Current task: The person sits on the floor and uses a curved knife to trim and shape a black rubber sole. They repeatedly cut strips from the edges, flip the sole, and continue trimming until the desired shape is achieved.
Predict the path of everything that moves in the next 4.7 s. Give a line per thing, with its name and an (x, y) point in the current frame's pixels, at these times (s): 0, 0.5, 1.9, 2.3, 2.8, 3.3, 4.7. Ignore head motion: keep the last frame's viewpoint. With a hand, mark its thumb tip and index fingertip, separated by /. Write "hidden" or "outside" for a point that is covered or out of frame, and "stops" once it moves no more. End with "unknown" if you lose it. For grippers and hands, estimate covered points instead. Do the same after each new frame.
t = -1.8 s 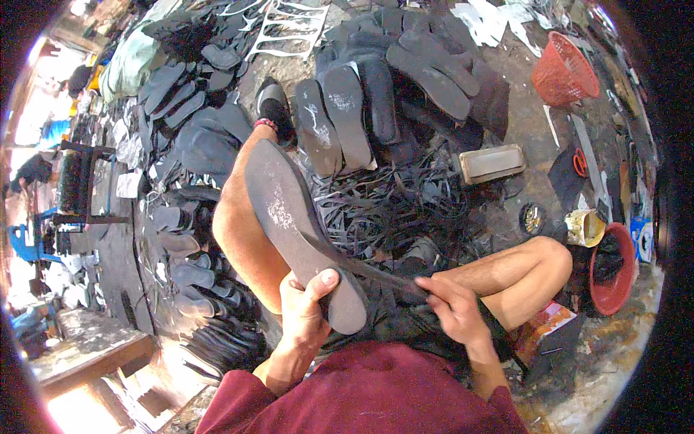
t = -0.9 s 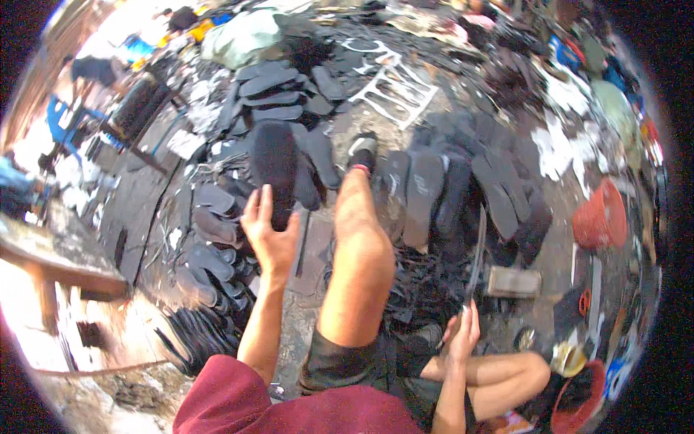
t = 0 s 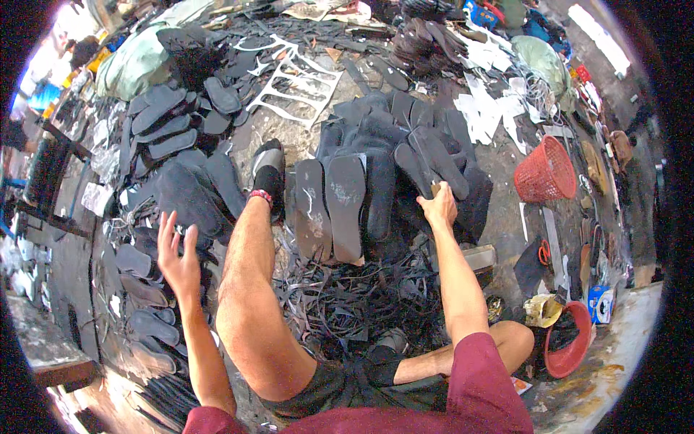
long curved knife: (429, 168) (461, 216) (351, 340) (299, 286) (357, 266) (341, 368) (397, 327)
black rubber sole with white-smudged end: (415, 171) (419, 221) (291, 317) (295, 326) (315, 341) (290, 409) (318, 295)
black rubber sole with white speckles: (440, 162) (428, 212) (342, 276) (345, 282) (393, 230) stops
left hand: (190, 228)/(172, 214) (302, 277)/(378, 262) (318, 352)/(287, 321) (316, 365)/(290, 329) (321, 371)/(299, 336) (273, 366)/(284, 357) (365, 337)/(333, 292)
right hand: (424, 194)/(443, 183) (465, 257)/(475, 260) (375, 361)/(376, 361) (339, 343)/(339, 321) (352, 383)/(366, 321) (385, 387)/(378, 376) (413, 374)/(414, 350)

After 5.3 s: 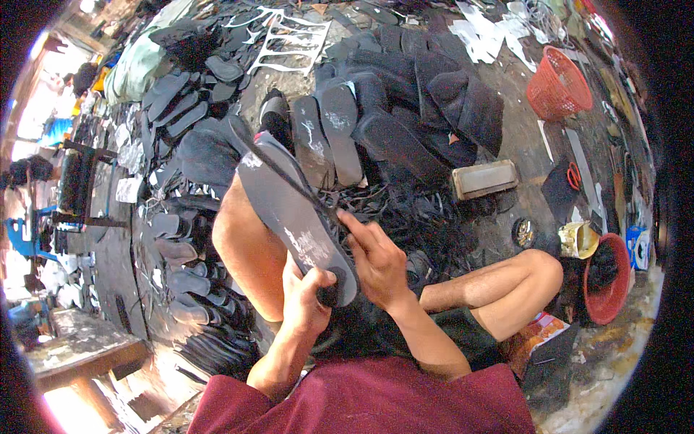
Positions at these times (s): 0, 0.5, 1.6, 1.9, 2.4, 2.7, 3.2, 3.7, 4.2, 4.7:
long curved knife: (304, 190) hidden (267, 282) (304, 163) (394, 257) (353, 247) (429, 168) (473, 158) (413, 128) (447, 160)
black rubber sole with white-smudged end: (295, 222) (304, 284) (317, 325) (312, 289) (298, 217) (295, 232) (366, 276) (175, 105) hidden hidden
black rubber sole with white speckles: (402, 146) (402, 146) (402, 146) (402, 146) (402, 146) (402, 146) (402, 146) (402, 146) (399, 139) (321, 252)
left hand: (329, 277)/(321, 239) (291, 296)/(282, 239) (327, 299)/(331, 283) (238, 275)/(290, 249) (312, 227)/(310, 211) (320, 258)/(310, 234) (359, 255)/(334, 212) (184, 144)/(192, 128) (354, 224)/(344, 198) (288, 219)/(280, 188)
right hand: (350, 240)/(344, 214) (331, 232)/(313, 203) (332, 258)/(310, 245) (402, 197)/(379, 187) (442, 309)/(436, 290) (411, 284)/(400, 260) (392, 237)/(404, 202) (450, 182)/(449, 181) (412, 170)/(433, 145) (432, 225)/(434, 224)

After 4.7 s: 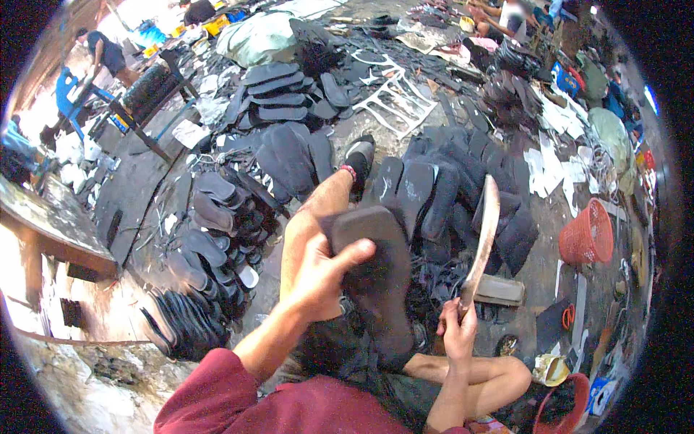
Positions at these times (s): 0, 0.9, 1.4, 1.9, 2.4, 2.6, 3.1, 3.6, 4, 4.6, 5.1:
long curved knife: (480, 258) (349, 252) (311, 260) (444, 240) (394, 291) (366, 250) (319, 243) (366, 316) (325, 283) (427, 294) (379, 306)
black rubber sole with white speckles: (376, 282) (328, 314) (330, 320) (376, 229) (356, 259) (352, 265) (342, 324) (334, 328) (338, 334) (383, 233) (356, 264)
left hand: (374, 246)/(369, 220) (336, 275)/(338, 268) (350, 294)/(351, 286) (384, 243)/(385, 235) (373, 291)/(362, 270) (363, 306)/(354, 281) (326, 251)/(337, 246) (343, 292)/(346, 285) (368, 312)/(367, 303) (405, 242)/(412, 238) (373, 295)/(367, 286)
right hand: (448, 302)/(449, 303) (393, 301)/(390, 279) (373, 265)/(353, 252) (439, 325)/(447, 294) (413, 338)/(418, 317) (395, 299)/(396, 276) (369, 302)/(370, 276) (406, 345)/(403, 323) (394, 295)/(376, 278) (429, 352)/(448, 331) (415, 353)/(413, 334)

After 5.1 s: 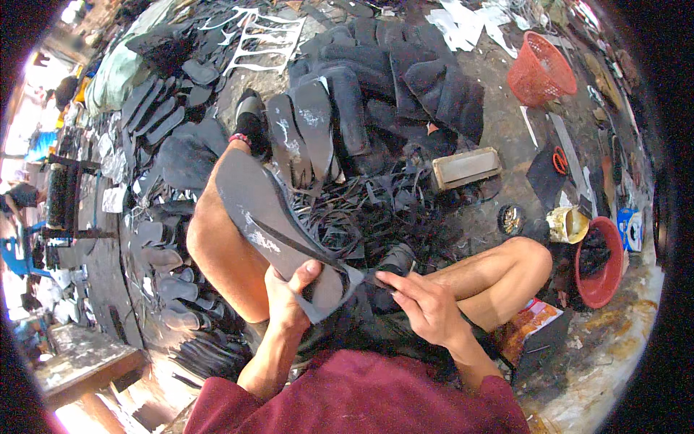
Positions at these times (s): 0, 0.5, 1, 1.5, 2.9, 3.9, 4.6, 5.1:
long curved knife: (331, 263) (252, 159) (427, 128) (426, 169) (319, 237) hidden (326, 279) (272, 251)
black rubber sole with white speckles: (280, 233) (273, 232) (347, 220) hidden hidden hidden hidden hidden
black rubber sole with white squiggle: (287, 139) (287, 139) (287, 139) (287, 139) (251, 234) (272, 252) (250, 330) (259, 320)
black rubber sole with white patch: (317, 127) (317, 127) (317, 127) (317, 127) (307, 186) (333, 189) (390, 179) (390, 179)
left hand: (309, 261)/(307, 248) (322, 286)/(314, 260) (343, 294)/(326, 236) (243, 97)/(235, 91) (274, 247)/(255, 231) (289, 275)/(278, 246) (220, 253)/(238, 249) (254, 267)/(261, 253)
right hand: (399, 294)/(386, 275) (307, 206)/(296, 180) (391, 195)/(396, 172) (413, 216)/(416, 203) (363, 270)/(359, 260) (286, 215)/(288, 180) (376, 305)/(367, 288) (344, 266)/(319, 247)

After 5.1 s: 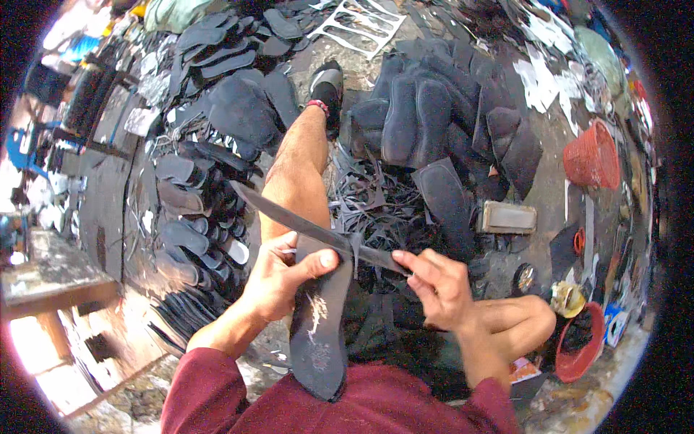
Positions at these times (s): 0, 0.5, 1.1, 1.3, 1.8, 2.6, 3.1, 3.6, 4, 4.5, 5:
long curved knife: (342, 242) (515, 215) (430, 270) (399, 286) (371, 244) (300, 224) (346, 261) (309, 246) (276, 240) (464, 165) (416, 246)
black rubber sole with white squiggle: (320, 315) (223, 96) (329, 190) (300, 193) (310, 210) (320, 292) (317, 316) (322, 317) (326, 320) (352, 149) (321, 178)
left hand: (332, 257)/(336, 242) (270, 175)/(251, 140) (396, 225)/(397, 210) (349, 259)/(354, 240) (368, 274)/(363, 257) (289, 236)/(295, 218) (310, 255)/(312, 233) (312, 257)/(307, 239) (337, 269)/(335, 243) (406, 221)/(389, 191) (394, 255)/(383, 225)
right hand: (409, 278)/(397, 254) (508, 262)/(500, 240) (450, 318)/(456, 298) (445, 322)/(447, 300) (419, 298)/(418, 269) (379, 284)/(369, 253) (411, 293)/(402, 269) (410, 273)/(379, 240) (370, 233)/(322, 214) (467, 272)/(457, 229) (445, 308)/(450, 282)

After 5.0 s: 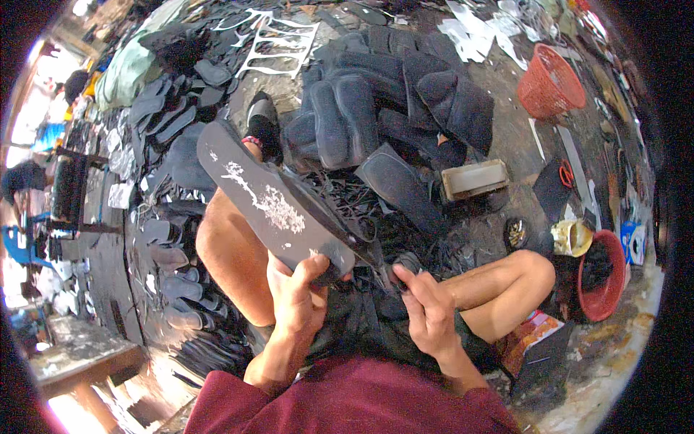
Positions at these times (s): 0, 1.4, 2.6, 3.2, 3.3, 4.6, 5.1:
long curved knife: (352, 241) (562, 186) (498, 167) (579, 247) (591, 239) (250, 253) (303, 151)
black rubber sole with white squiggle: (271, 203) (183, 66) (196, 64) stops
black rubber sole with white patch: (401, 189) (401, 189) (334, 248) (342, 313) (339, 309) (290, 311) (249, 258)
left hand: (317, 256)/(307, 231) (189, 99)/(179, 103) (299, 193)/(298, 168) (307, 283)/(304, 260) (300, 277)/(300, 256) (264, 276)/(270, 261) (242, 311)/(246, 231)
right hand: (405, 293)/(398, 267) (540, 252)/(561, 232) (491, 199)/(504, 181) (557, 273)/(573, 254) (557, 280)/(572, 259) (331, 234)/(299, 220) (368, 238)/(356, 203)

